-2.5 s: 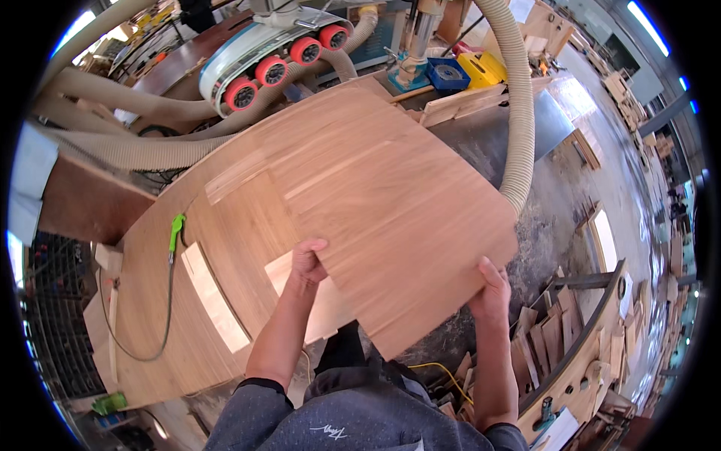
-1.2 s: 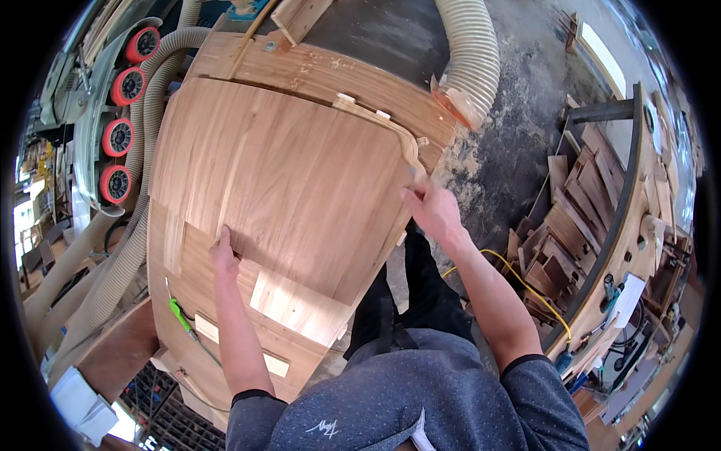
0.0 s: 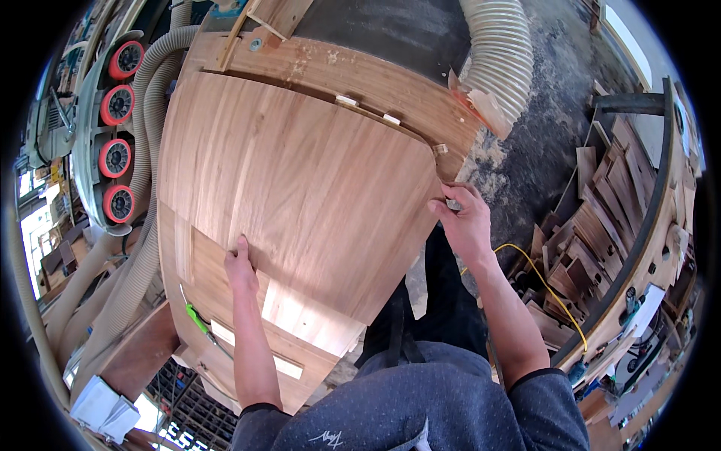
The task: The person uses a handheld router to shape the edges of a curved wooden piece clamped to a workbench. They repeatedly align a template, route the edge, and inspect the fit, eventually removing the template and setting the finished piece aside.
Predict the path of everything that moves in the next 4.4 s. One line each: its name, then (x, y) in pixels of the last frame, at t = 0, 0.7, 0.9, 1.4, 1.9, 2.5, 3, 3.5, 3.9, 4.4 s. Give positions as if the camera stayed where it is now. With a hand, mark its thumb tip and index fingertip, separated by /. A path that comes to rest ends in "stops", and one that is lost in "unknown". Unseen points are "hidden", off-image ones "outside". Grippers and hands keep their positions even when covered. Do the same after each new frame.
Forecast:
small wood scrap: (440, 149) (440, 149) (440, 149) (440, 149) (440, 149) (440, 149) (440, 149) (454, 134) (466, 122) hidden
left hand: (239, 235)/(245, 247) (237, 234)/(243, 245) (237, 235)/(243, 246) (236, 236)/(240, 245) (234, 237)/(241, 241) (232, 231)/(239, 235) (251, 225)/(217, 219) (388, 206)/(353, 171) (383, 203)/(347, 169) (355, 185)/(324, 156)
right hand: (435, 203)/(443, 187) (435, 203)/(443, 189) (435, 203)/(443, 188) (433, 206)/(440, 190) (435, 203)/(441, 191) (428, 221)/(440, 205) (416, 220)/(436, 209) (449, 160)/(447, 143) (465, 125)/(458, 127) (503, 242)/(496, 244)

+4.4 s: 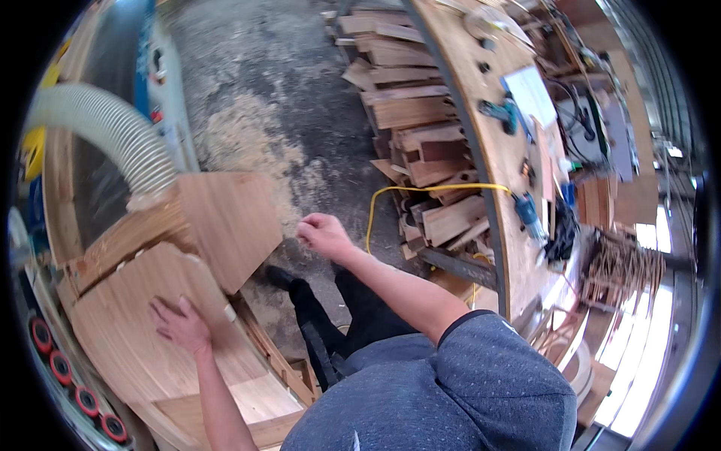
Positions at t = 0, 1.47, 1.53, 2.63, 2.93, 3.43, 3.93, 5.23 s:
blue handheld router with yellow cord: (528, 215) (486, 229) (482, 229) (270, 278) (272, 267) (251, 281) (245, 275) (231, 259)
left hand: (182, 298)/(154, 299) (272, 258)/(245, 229) (307, 259)/(280, 222) (272, 323)/(241, 316) (184, 294)/(150, 270) (161, 253)/(147, 245) (169, 252)/(150, 242) (181, 250)/(153, 239)
right hand: (302, 225)/(302, 231) (497, 233)/(506, 212) (477, 230)/(488, 206) (259, 268)/(253, 241) (232, 289)/(228, 249) (220, 299)/(208, 262) (215, 296)/(208, 254) (207, 285)/(201, 246)

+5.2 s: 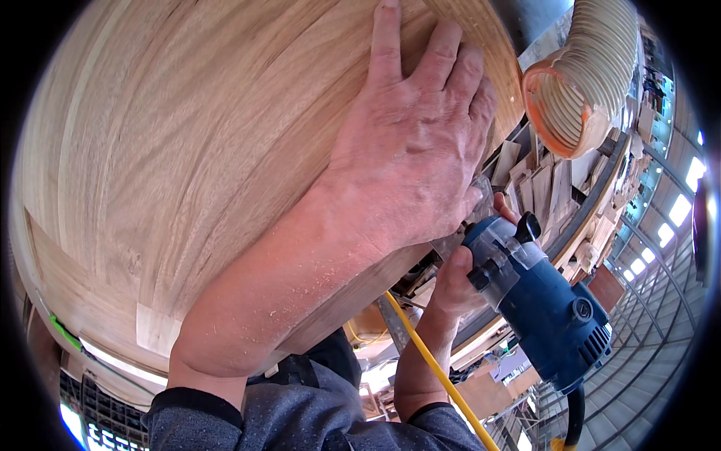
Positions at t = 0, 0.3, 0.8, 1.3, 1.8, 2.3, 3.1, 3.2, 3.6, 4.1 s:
blue handheld router with yellow cord: (534, 297) (538, 294) (543, 290) (548, 285) (550, 283) (552, 279) (555, 274) (556, 275) (558, 272) (561, 265)
left hand: (472, 153)/(481, 79) (469, 162)/(478, 82) (469, 168)/(479, 82) (478, 152)/(482, 86) (479, 163)/(479, 85) (462, 164)/(480, 80) unknown
right hand: (453, 245)/(528, 235) (457, 241)/(528, 232) (461, 239)/(536, 231) (463, 230)/(540, 223) (466, 228)/(540, 215) (468, 225)/(542, 211) (471, 220)/(544, 209) (471, 219)/(546, 209) (471, 215)/(542, 203) (474, 207)/(543, 193)

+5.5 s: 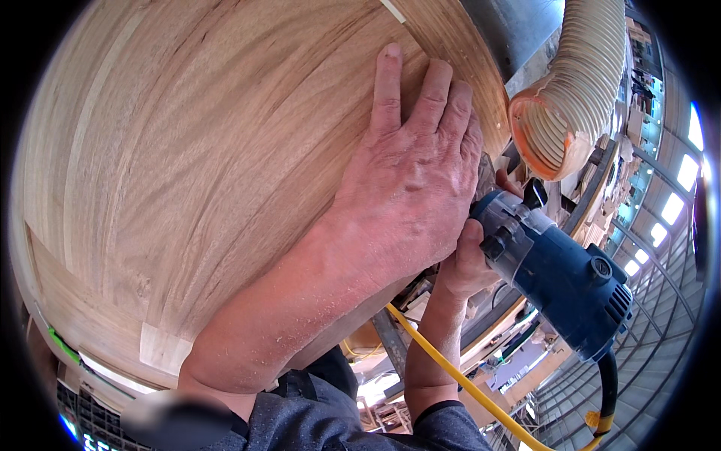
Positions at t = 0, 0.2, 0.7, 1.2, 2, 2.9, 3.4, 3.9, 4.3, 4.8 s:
blue handheld router with yellow cord: (552, 267) (553, 268) (554, 267) (556, 265) (554, 260) (561, 254) (562, 251) (561, 256) (558, 260) (554, 265)
right hand: (466, 215)/(525, 198) (466, 215)/(523, 196) (465, 213)/(523, 195) (461, 209)/(524, 192) (468, 203)/(514, 177) (470, 200)/(530, 182) (471, 196)/(528, 177) (471, 198)/(519, 177) (471, 206)/(525, 186) (471, 213)/(521, 190)

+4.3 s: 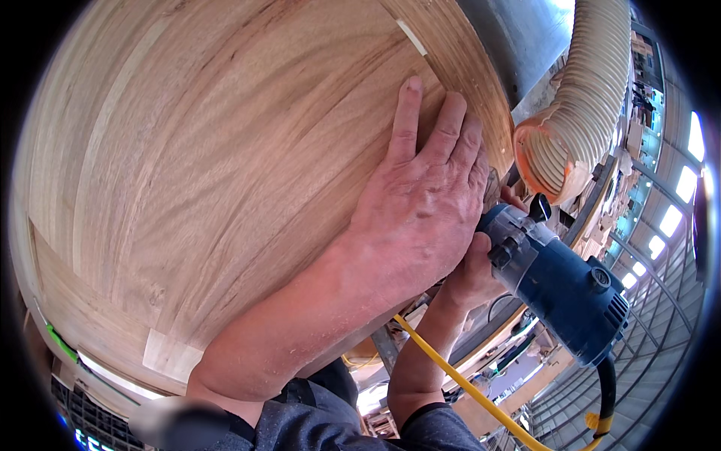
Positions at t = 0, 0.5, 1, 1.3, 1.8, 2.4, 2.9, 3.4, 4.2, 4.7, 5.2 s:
blue handheld router with yellow cord: (553, 277) (550, 282) (553, 278) (557, 274) (556, 272) (557, 269) (560, 265) (564, 263) (567, 258) (569, 255) (571, 252)
right hand: (475, 228)/(525, 207) (475, 234)/(521, 212) (475, 227)/(524, 208) (478, 226)/(525, 202) (474, 222)/(523, 199) (478, 216)/(528, 197) (485, 214)/(526, 190) (485, 211)/(530, 191) (490, 206)/(536, 189) (490, 204)/(531, 182) (491, 201)/(542, 183)

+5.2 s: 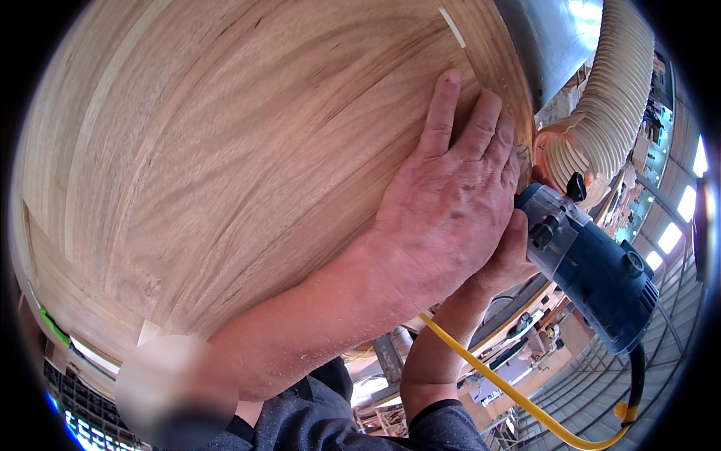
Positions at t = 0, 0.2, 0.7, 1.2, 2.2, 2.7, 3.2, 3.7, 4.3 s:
blue handheld router with yellow cord: (586, 262) (586, 260) (588, 255) (591, 251) (596, 241) (599, 234) (604, 224) (603, 322) (563, 355)
left hand: (494, 194)/(502, 141) (495, 195)/(503, 142) (493, 194)/(506, 142) (503, 194)/(508, 132) (505, 193)/(512, 129) (508, 191)/(513, 127) (514, 184)/(519, 112) (465, 169)/(513, 82) (521, 315)/(505, 301)
right hand: (513, 204)/(560, 189) (516, 202)/(560, 189) (515, 196)/(550, 173) (515, 194)/(549, 172) (513, 184)/(548, 156) (514, 177)/(553, 151) (518, 167)/(551, 140) (569, 282)/(620, 241) (547, 322)/(589, 327)

